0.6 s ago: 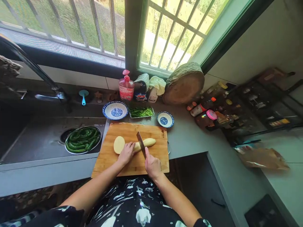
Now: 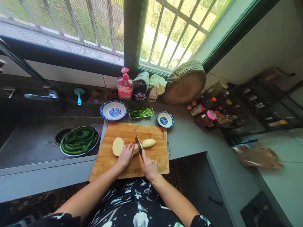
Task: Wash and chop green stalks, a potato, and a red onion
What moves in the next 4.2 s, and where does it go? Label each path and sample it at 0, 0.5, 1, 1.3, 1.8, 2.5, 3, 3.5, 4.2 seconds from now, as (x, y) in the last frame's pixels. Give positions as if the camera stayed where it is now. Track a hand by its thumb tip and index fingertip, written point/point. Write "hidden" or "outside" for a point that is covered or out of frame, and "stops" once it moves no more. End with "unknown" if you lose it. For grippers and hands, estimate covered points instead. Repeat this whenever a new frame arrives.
cleaver with dark red handle: (139, 146) (139, 146) (135, 146) (139, 147) (133, 154) (132, 154) (129, 150) (124, 151) (124, 149)
large peeled potato half: (118, 146) (118, 146) (118, 146) (119, 143) (120, 145) (115, 149) (123, 152) stops
left hand: (135, 152)/(136, 145) (130, 153)/(132, 147) (132, 152)/(134, 149) (128, 150)/(129, 145) (123, 146)/(115, 142) (116, 147)/(113, 146) (119, 155)/(117, 153) (123, 158)/(125, 153) (122, 159)/(123, 154)
right hand: (146, 164)/(144, 150) (145, 162)/(144, 148) (142, 165)/(140, 151) (144, 161)/(144, 148) (140, 168)/(138, 156) (141, 167)/(137, 156) (137, 163)/(135, 152) (134, 165)/(130, 152) (133, 160)/(130, 148)

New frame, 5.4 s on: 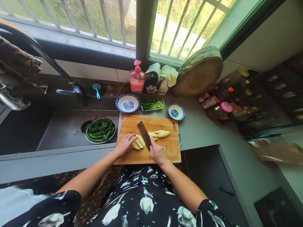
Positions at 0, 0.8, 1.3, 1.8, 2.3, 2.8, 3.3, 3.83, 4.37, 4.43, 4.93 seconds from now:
cleaver with dark red handle: (145, 136) (145, 136) (141, 139) (140, 139) (135, 141) (138, 141) (177, 137) (174, 138) (170, 140) (170, 140) (169, 144)
peeled potato piece: (163, 134) (163, 134) (163, 134) (163, 134) (163, 134) (163, 134) (166, 134) (172, 134) (172, 133) (172, 133) (169, 134)
left hand: (134, 146)/(139, 139) (136, 146)/(134, 134) (136, 145)/(133, 135) (133, 146)/(131, 138) (132, 146)/(130, 140) (134, 146)/(132, 138) (162, 139)/(163, 131) (171, 135)/(169, 132) stops
right hand: (151, 147)/(151, 136) (151, 150)/(150, 139) (148, 154)/(146, 142) (148, 153)/(145, 141) (144, 156)/(140, 143) (147, 153)/(146, 142) (182, 144)/(182, 137) (178, 142)/(175, 135) (173, 143)/(171, 135) (173, 144)/(171, 136) (181, 115)/(180, 117)

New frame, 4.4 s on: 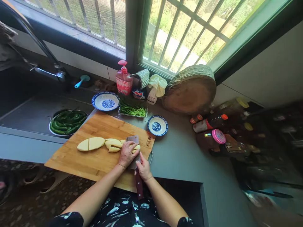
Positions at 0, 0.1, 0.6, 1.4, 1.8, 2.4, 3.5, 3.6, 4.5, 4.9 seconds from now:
cleaver with dark red handle: (135, 158) (135, 157) (133, 162) (132, 161) (132, 161) (134, 161) (134, 158) (135, 157) (170, 134) (143, 146)
small blue-and-white bowl: (158, 125) (158, 125) (157, 127) (85, 90) (150, 122) hidden (158, 125) stops
peeled potato piece: (136, 149) (136, 148) (135, 149) hidden hidden hidden (137, 148) (138, 148) (160, 126) (156, 126)
left hand: (138, 149)/(138, 145) (138, 149)/(138, 144) (138, 150)/(139, 146) (136, 161)/(139, 147) (135, 158)/(138, 146) (136, 153)/(138, 147) (138, 150)/(140, 144) (138, 150)/(139, 144) (160, 129)/(161, 127) (122, 143)/(120, 135)
right hand: (137, 162)/(139, 151) (136, 164)/(139, 152) (162, 131)/(160, 133) (92, 91)/(97, 88) (153, 130)/(153, 130) unknown

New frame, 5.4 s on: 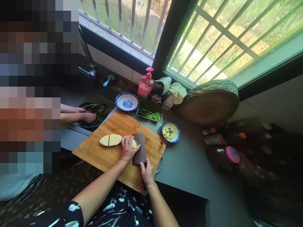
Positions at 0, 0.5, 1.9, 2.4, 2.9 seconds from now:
cleaver with dark red handle: (140, 152) (167, 144) (120, 149) (178, 143) (182, 158)
large peeled potato half: (111, 140) (111, 140) (126, 140) (175, 131) hidden
peeled potato piece: (134, 144) (164, 138) hidden hidden hidden
left hand: (139, 144)/(134, 136) (167, 140)/(167, 137) (129, 142)/(128, 135) (177, 134)/(176, 129) (163, 130)/(161, 128)
right hand: (142, 162)/(144, 157) (162, 155)/(163, 152) (122, 162)/(124, 160) (173, 153)/(172, 154) (177, 170)/(175, 169)

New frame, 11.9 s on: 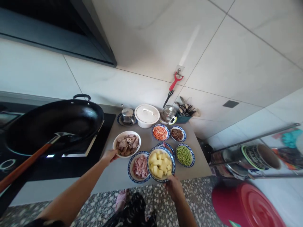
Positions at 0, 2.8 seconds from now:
small blue-and-white bowl: (161, 164) (132, 137)
white bowl of meat chunks: (127, 144) (111, 161)

